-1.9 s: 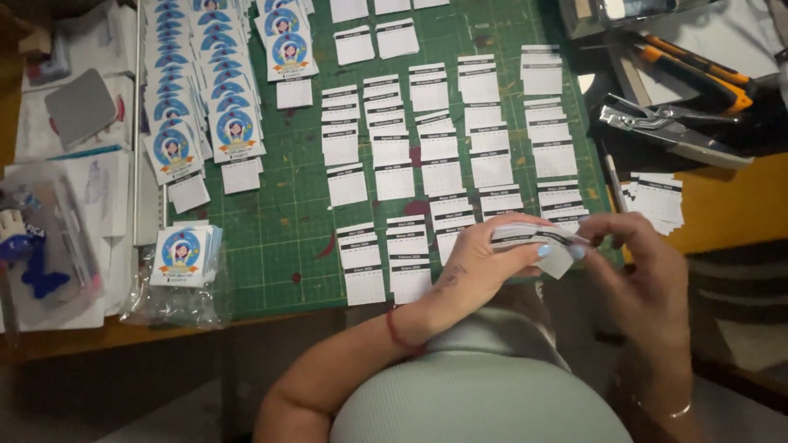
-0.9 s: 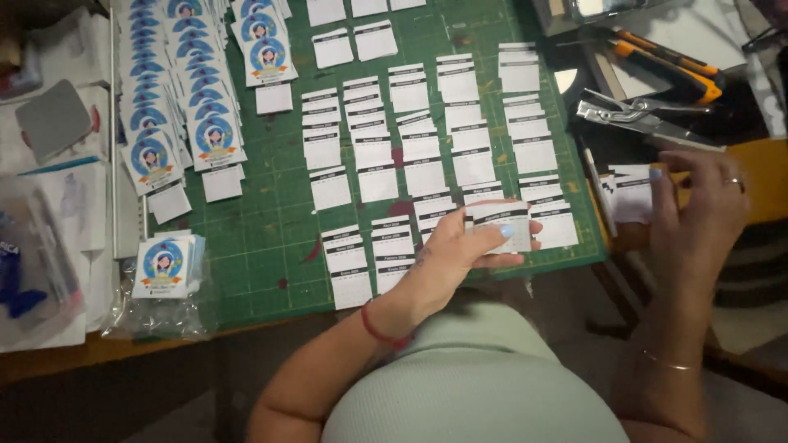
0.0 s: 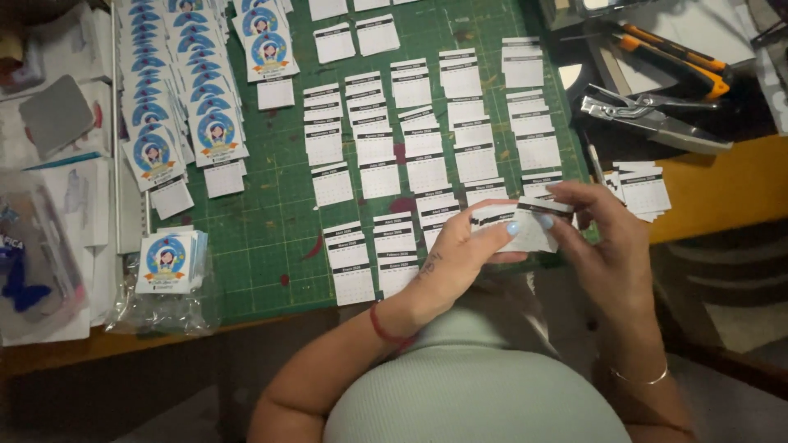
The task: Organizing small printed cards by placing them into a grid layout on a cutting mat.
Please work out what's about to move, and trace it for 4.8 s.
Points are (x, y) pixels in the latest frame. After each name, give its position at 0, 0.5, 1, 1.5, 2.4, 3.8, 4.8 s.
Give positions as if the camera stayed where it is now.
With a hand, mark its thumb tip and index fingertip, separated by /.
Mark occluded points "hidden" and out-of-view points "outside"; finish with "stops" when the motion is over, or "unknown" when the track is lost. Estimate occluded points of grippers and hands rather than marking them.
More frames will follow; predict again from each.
stack of small calendar cards: (497, 229) (493, 218) (491, 218) (489, 218) (490, 225) (487, 205) (537, 299)
few small calendar cards: (539, 228) (559, 237) (530, 233) (558, 222) (650, 187) hidden (642, 189)
small calendar card: hidden hidden hidden hidden hidden (583, 172) (560, 233)
left hand: (512, 227)/(520, 208) (509, 217)/(512, 196) (513, 225)/(518, 205) (498, 222)/(493, 197) (495, 225)/(518, 201) (501, 209)/(511, 185) (536, 297)/(559, 297)
right hand: (547, 222)/(552, 190) (569, 238)/(565, 225) (549, 240)/(538, 224) (574, 225)/(576, 209) (668, 191)/(663, 165) (615, 156)/(611, 161) (574, 223)/(567, 209)

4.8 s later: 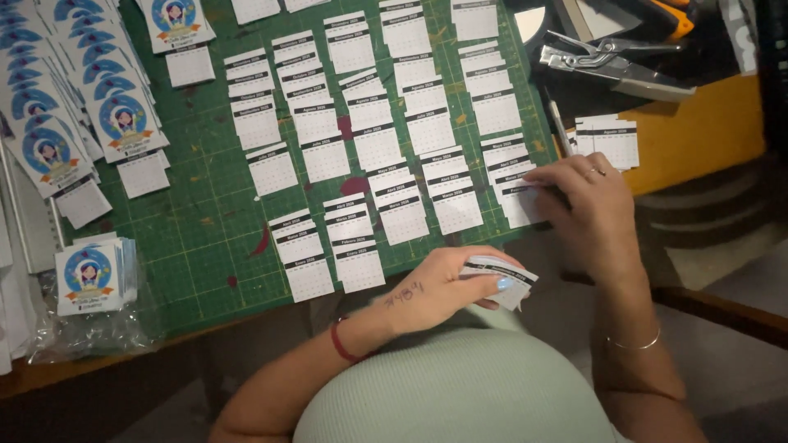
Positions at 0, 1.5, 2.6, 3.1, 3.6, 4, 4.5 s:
stack of small calendar cards: (501, 279) (409, 256) (226, 285) (252, 285) (353, 292) (291, 287) (260, 279)
small calendar card: hidden (478, 215) (452, 224) stops
small calendar card: hidden (441, 251) (264, 250) (290, 256) (393, 280) (396, 245) (397, 237)
left hand: (500, 277)/(524, 275) (423, 262)/(431, 241) (268, 270)/(258, 259) (287, 276)/(283, 256) (378, 298)/(385, 278) (308, 278)/(317, 251) (259, 284)/(277, 235)
right hand: (537, 190)/(530, 176) (507, 210)/(496, 217) (399, 306)/(397, 268) (367, 297)/(371, 274) (423, 272)/(429, 266) (417, 237)/(432, 230) (419, 224)/(427, 221)

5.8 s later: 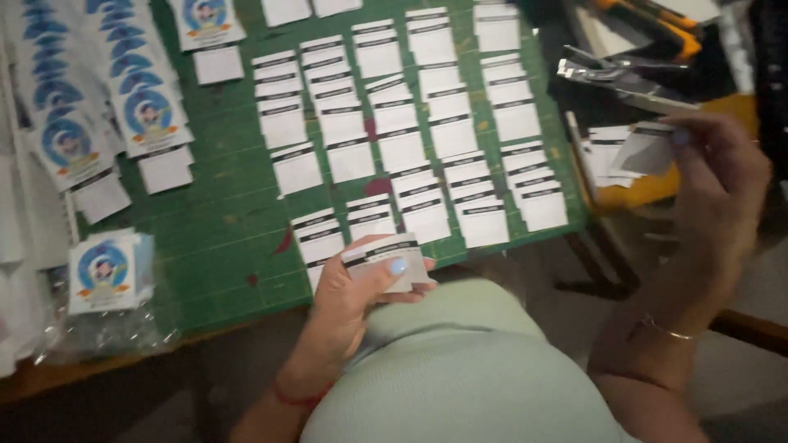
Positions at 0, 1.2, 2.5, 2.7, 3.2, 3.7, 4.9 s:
stack of small calendar cards: (385, 265) (458, 242) (460, 239) (447, 247) (470, 269) (471, 271) (393, 300)
small calendar card: (646, 148) (630, 157) hidden hidden hidden hidden hidden
small calendar card: hidden (511, 227) (616, 161) stops
small calendar card: hidden (461, 242) (475, 240) (489, 252) (540, 253) (545, 246) (358, 179)
left hand: (399, 265)/(404, 241) (488, 240)/(488, 218) (488, 242)/(488, 214) (472, 251)/(474, 225) (481, 271)/(495, 251) (477, 273)/(486, 257) (393, 307)/(404, 294)
right hand: (677, 134)/(671, 123) (535, 221)/(528, 210) (486, 232)/(503, 227) (501, 237)/(499, 237) (562, 246)/(557, 244) (569, 230)/(562, 223) (387, 155)/(372, 150)

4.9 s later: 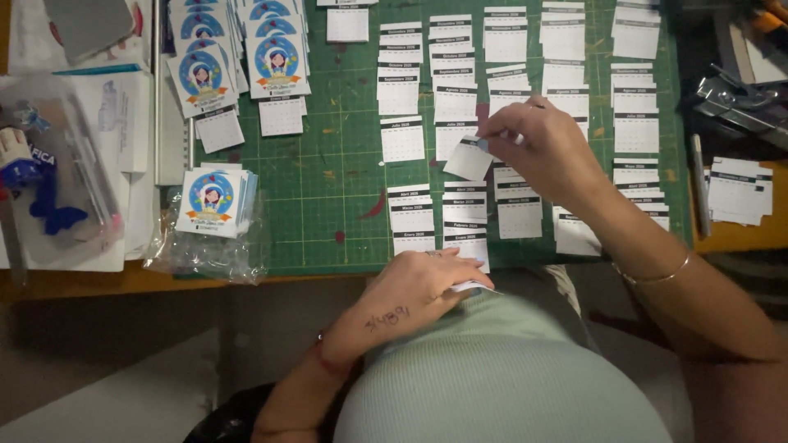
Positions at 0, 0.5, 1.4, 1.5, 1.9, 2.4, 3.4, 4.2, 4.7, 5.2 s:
stack of small calendar cards: (472, 287) (472, 286) (472, 286) (472, 286) (471, 292) (463, 270) (461, 282) (460, 279) (473, 261) (470, 256)
silver craft knife: (699, 183) (699, 183) (699, 183) (699, 183) (699, 183) (699, 183) (691, 153) (613, 183) (505, 208) (501, 200)
small calendar card: (469, 160) (466, 169) stops
left hand: (472, 293)/(484, 283) (472, 292)/(484, 285) (472, 289)/(484, 286) (474, 289)/(486, 286) (473, 293)/(484, 289) (457, 259)/(471, 251) (466, 260)/(454, 283) (433, 260)/(452, 272) (441, 246)/(448, 254) (440, 241)/(456, 238)
right hand: (494, 143)/(481, 136) (483, 150)/(470, 147) (478, 177)/(461, 154) (475, 178)/(460, 152) (480, 169)/(463, 149) (489, 199)/(485, 182) (707, 161)/(714, 164) (632, 211)/(630, 189) (522, 220)/(521, 212) (520, 216)/(521, 205)

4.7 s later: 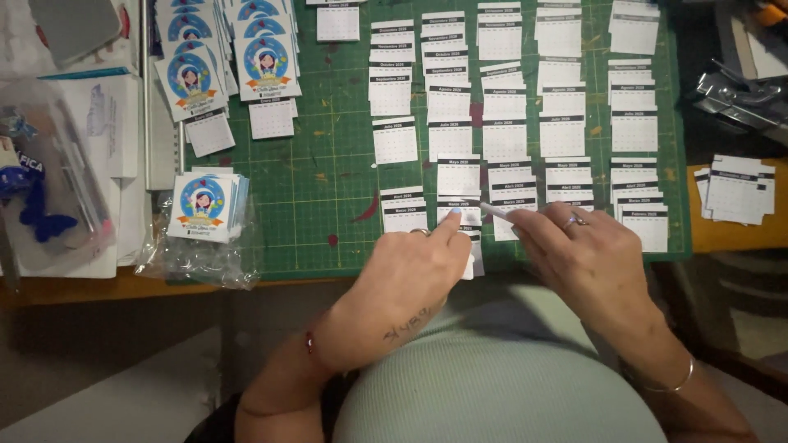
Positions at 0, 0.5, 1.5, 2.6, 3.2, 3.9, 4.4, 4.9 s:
stack of small calendar cards: (468, 267) (465, 262) (462, 257) (344, 210) (349, 205) (380, 287) (386, 283) (387, 282)
silver craft knife: (499, 213) (496, 205) (494, 203) (507, 216) (381, 173) (408, 135) (397, 160) (380, 169)
small calendar card: hidden hidden hidden (352, 207) (380, 200) (406, 155) (402, 177) (395, 183)
left hand: (435, 251)/(442, 260) (434, 246)/(450, 243) (429, 246)/(446, 244) (354, 203)/(360, 188) (374, 212)/(369, 183) (370, 293)/(394, 292) (379, 287)/(396, 283) (380, 285)/(395, 282)
right hand: (517, 225)/(515, 217) (514, 221)/(516, 209) (510, 220)/(509, 212) (555, 240)/(534, 212) (395, 182)/(412, 185) (425, 141)/(420, 132) (428, 163)/(417, 163) (413, 179)/(402, 164)

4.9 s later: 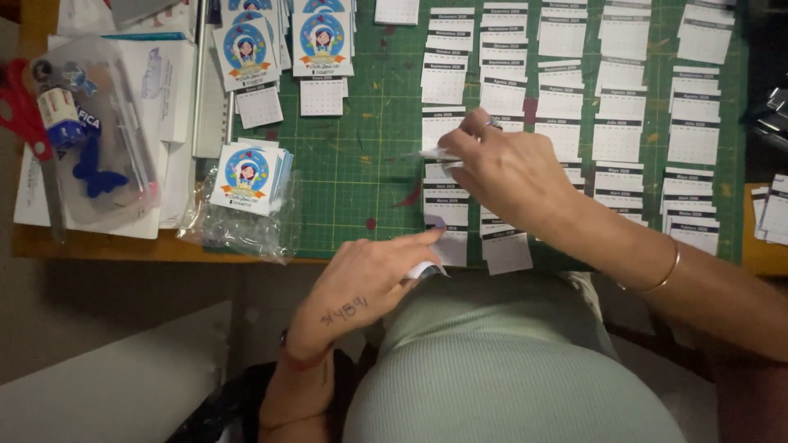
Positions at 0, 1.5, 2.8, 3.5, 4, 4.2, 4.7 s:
stack of small calendar cards: (425, 269) (387, 231) (433, 294) (514, 242) (651, 223) (657, 226) (645, 287)
silver craft knife: (437, 154) (501, 277) (480, 314) (703, 234) outside outside (718, 297)
small calendar card: hidden (394, 231) (457, 300) outside outside outside outside
left hand: (418, 272)/(433, 270) (396, 233)/(407, 212) (444, 302)/(459, 292) (535, 245)/(554, 218) (676, 229)/(689, 210) (688, 233)/(689, 214) (674, 294)/(685, 279)
right hand: (459, 168)/(449, 152) (512, 276)/(506, 249) (478, 303)/(489, 301) outside outside outside/(774, 227) (703, 300)/(696, 292)

